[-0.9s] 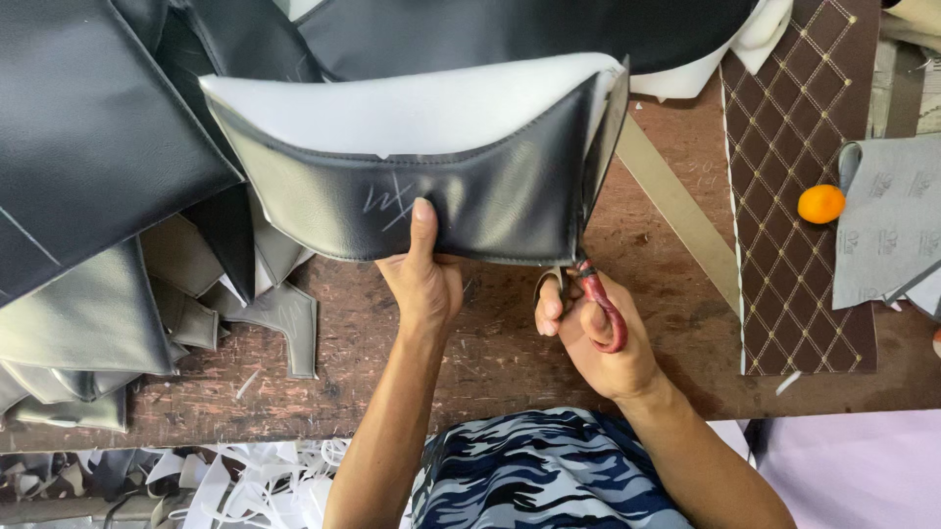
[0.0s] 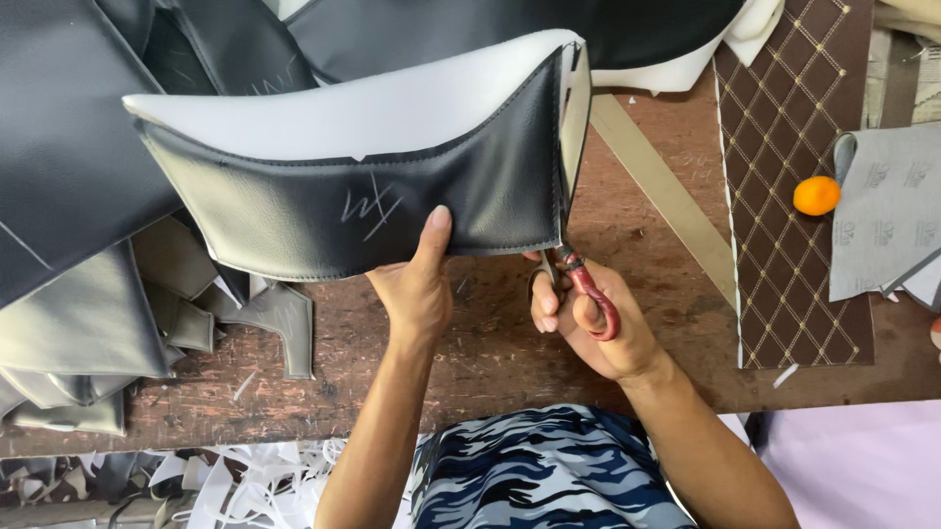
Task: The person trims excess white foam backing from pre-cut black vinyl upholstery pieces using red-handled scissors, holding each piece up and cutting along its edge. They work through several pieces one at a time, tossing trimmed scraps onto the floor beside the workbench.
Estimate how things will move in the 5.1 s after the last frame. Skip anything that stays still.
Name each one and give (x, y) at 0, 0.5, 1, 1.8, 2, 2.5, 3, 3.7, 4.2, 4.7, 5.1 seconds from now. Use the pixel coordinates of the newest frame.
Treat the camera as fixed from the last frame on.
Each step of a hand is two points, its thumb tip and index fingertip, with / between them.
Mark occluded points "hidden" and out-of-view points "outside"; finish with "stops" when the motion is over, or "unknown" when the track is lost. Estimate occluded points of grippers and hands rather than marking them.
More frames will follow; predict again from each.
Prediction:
black vinyl piece with white foam backing: (375, 179) (378, 185) (400, 206) (330, 155) (360, 160) (400, 187) (428, 188) (449, 181) (454, 187) (460, 205) (457, 208)
red-handled scissors: (565, 247) (560, 247) (586, 217) (589, 299) (594, 311) (604, 317) (595, 317) (571, 316) (571, 334) (556, 264) (540, 254)
left hand: (439, 215)/(395, 182) (437, 223)/(387, 186) (457, 246)/(425, 211) (345, 209)/(324, 157) (327, 205)/(315, 127) (353, 205)/(345, 127) (402, 228)/(416, 137) (433, 246)/(442, 162) (449, 241)/(458, 164) (466, 228)/(464, 158) (464, 241)/(467, 177)
right hand: (592, 310)/(526, 254) (576, 308)/(526, 261) (595, 288)/(553, 270) (644, 372)/(563, 314) (651, 385)/(582, 327) (655, 394)/(595, 326) (637, 389)/(584, 330) (604, 395)/(552, 336) (594, 388)/(545, 345) (590, 391)/(558, 370) (573, 387)/(547, 360)

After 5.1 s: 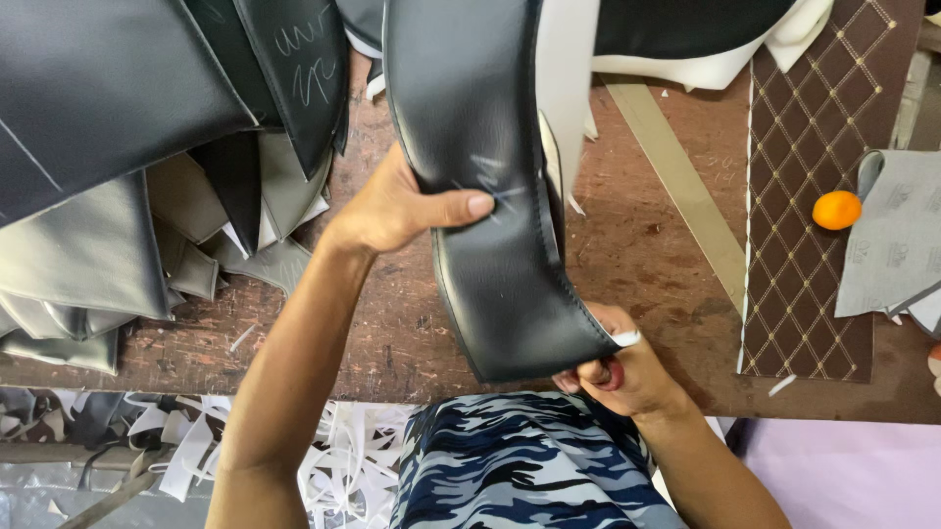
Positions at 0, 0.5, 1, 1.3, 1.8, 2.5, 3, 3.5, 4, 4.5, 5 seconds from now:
black vinyl piece with white foam backing: (482, 176) (509, 189) (541, 174) (544, 197) (561, 229) (512, 185) (526, 206) (546, 248) (537, 255) (537, 261) (485, 237)
red-handled scissors: (559, 235) (573, 248) (591, 259) (602, 269) (627, 171) (579, 256) (591, 241) (608, 240) (599, 255) (609, 233) (619, 252)
left hand: (487, 210)/(496, 147) (502, 241)/(519, 176) (546, 168)/(494, 34) (560, 206)/(502, 102) (568, 245)/(511, 170) (485, 164)/(510, 89) (502, 129)/(484, 43) (515, 201)/(483, 139) (508, 204)/(476, 143) (511, 226)/(494, 163) (458, 213)/(465, 169)
right hand: (578, 370)/(553, 342) (572, 361)/(550, 330) (605, 360)/(555, 309) (617, 340)/(562, 288) (591, 323)/(552, 283) (604, 346)/(549, 306) (602, 348)/(546, 307) (629, 320)/(557, 278) (601, 332)/(553, 285) (623, 301)/(585, 266) (652, 340)/(578, 284)

